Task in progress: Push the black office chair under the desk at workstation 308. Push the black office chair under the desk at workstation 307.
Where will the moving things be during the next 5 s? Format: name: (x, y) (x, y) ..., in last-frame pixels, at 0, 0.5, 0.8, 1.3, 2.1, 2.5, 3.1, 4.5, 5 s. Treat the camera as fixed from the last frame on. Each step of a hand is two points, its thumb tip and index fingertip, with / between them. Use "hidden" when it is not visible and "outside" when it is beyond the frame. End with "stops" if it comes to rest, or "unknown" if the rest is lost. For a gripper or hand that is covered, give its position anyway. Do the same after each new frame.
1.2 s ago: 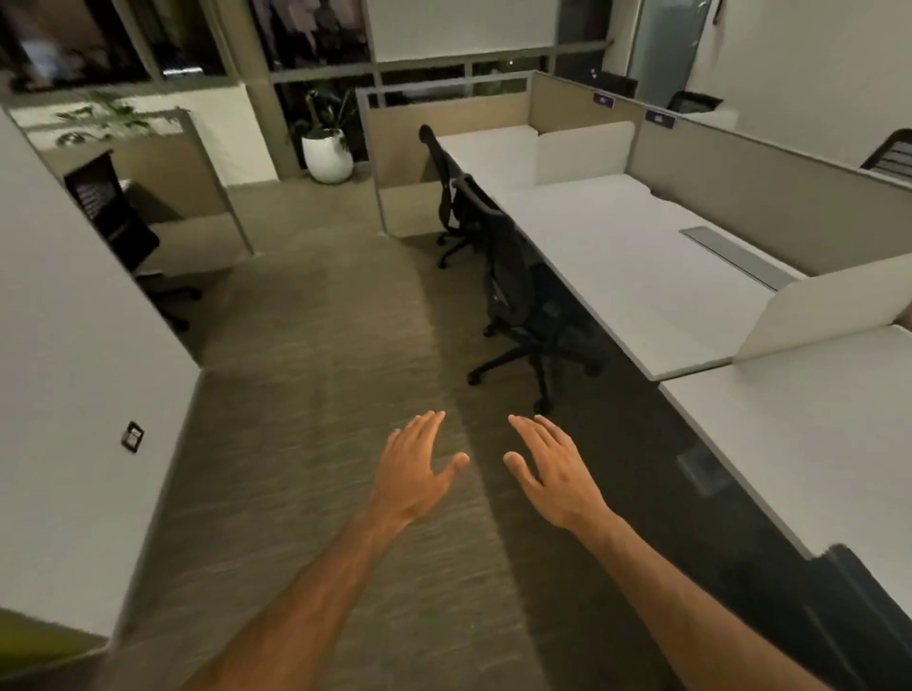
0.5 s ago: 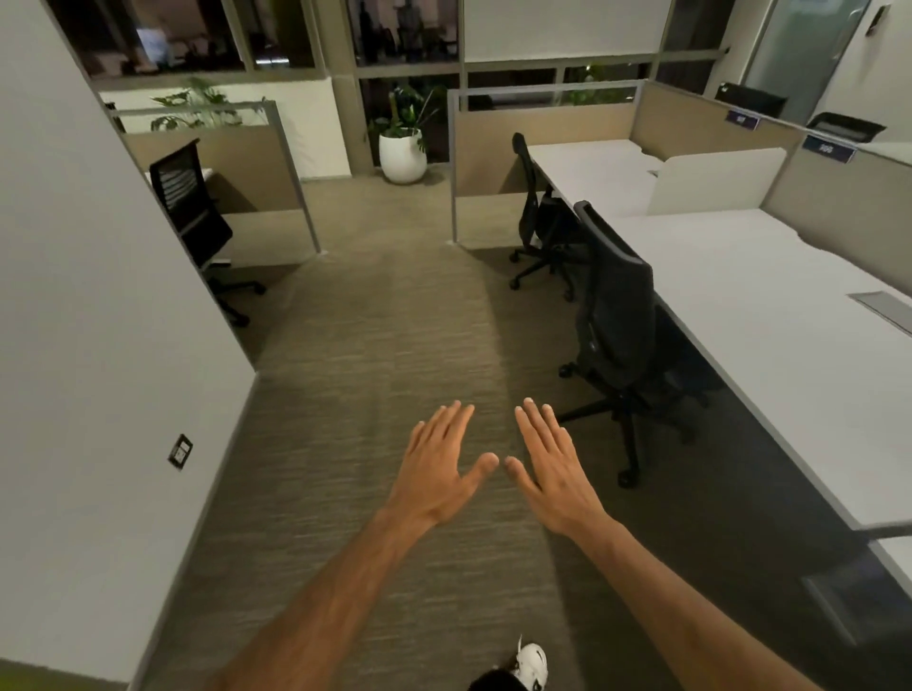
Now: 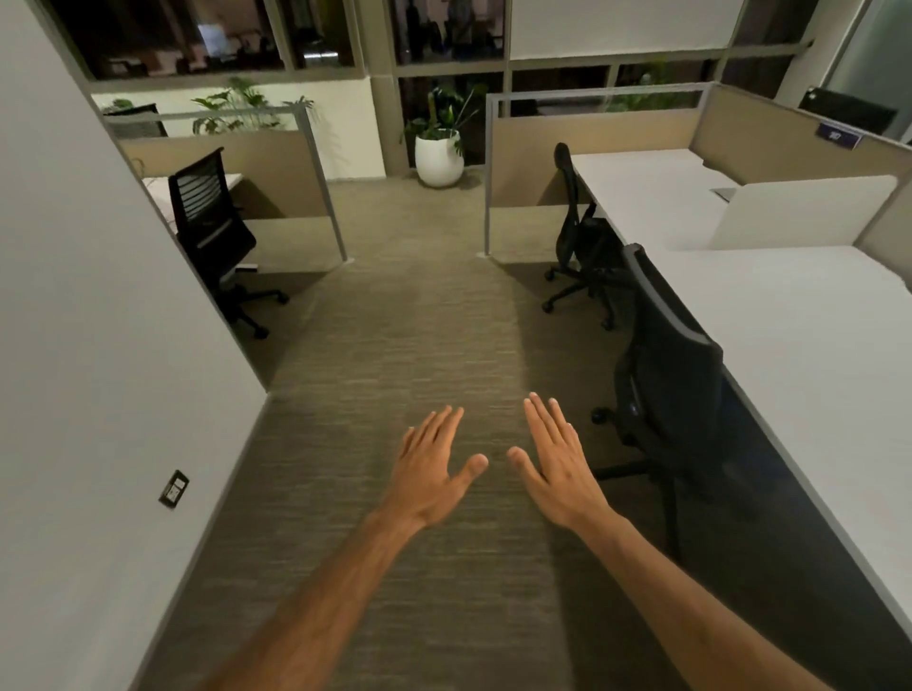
black office chair with grey trim: (670, 392) (670, 392) (670, 392) (670, 392) (661, 409) (672, 412) (690, 421) hidden hidden
left hand: (484, 454)/(458, 406) (533, 301)/(524, 283) (590, 264)/(588, 251) (660, 258)/(669, 250) (661, 263)/(673, 276) (681, 264)/(691, 278) (707, 272)/(715, 283) (489, 178)/(482, 168) (460, 164)/(454, 152)
right hand: (512, 448)/(528, 399) (556, 316)/(574, 294) (613, 282)/(635, 271) (668, 273)/(689, 274) (676, 285)/(697, 314) (696, 283)/(718, 309) (733, 293)/(754, 321) (516, 168)/(521, 167) (476, 148)/(479, 151)

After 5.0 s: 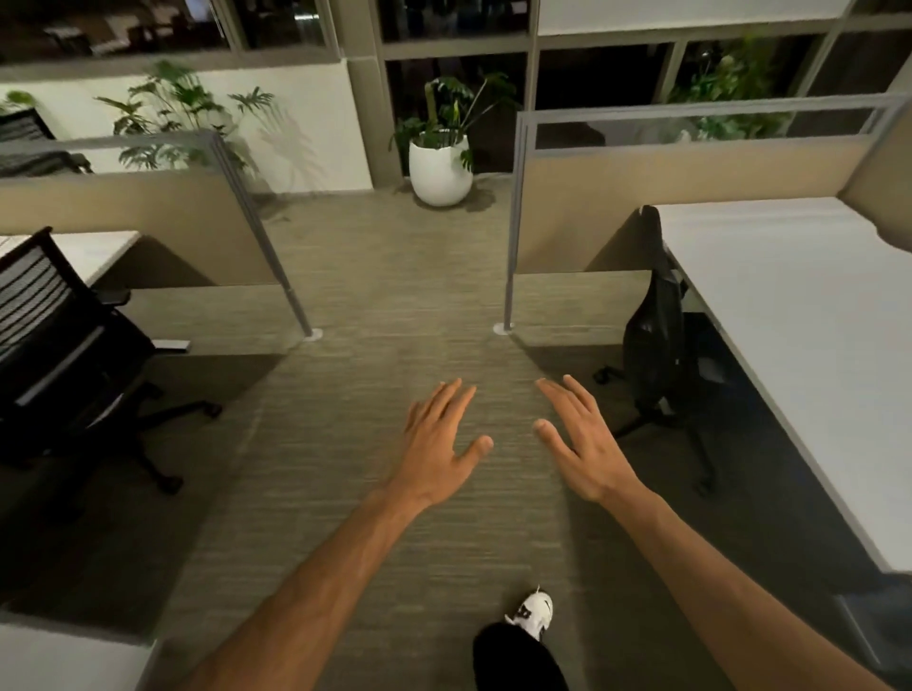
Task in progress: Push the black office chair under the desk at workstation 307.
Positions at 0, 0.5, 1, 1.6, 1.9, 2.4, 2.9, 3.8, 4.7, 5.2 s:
black mesh office chair: (664, 342) (664, 342) (664, 342) (664, 342) (664, 342) (655, 353) (653, 356) (638, 368) (663, 376) (668, 381)
left hand: (488, 434)/(470, 382) (504, 273)/(490, 244) (536, 208)/(533, 193) (628, 193)/(637, 181) (646, 210)/(658, 202) (647, 227)/(661, 230) (638, 235)/(652, 242) (622, 254)/(632, 265) (673, 250)/(682, 263) (690, 252)/(696, 266)
right hand: (542, 419)/(540, 384) (538, 256)/(536, 247) (565, 197)/(573, 196) (658, 213)/(683, 208) (669, 233)/(693, 235) (656, 254)/(670, 267) (652, 255)/(655, 274) (643, 296)/(650, 302) (707, 278)/(708, 310) (736, 289)/(727, 313)

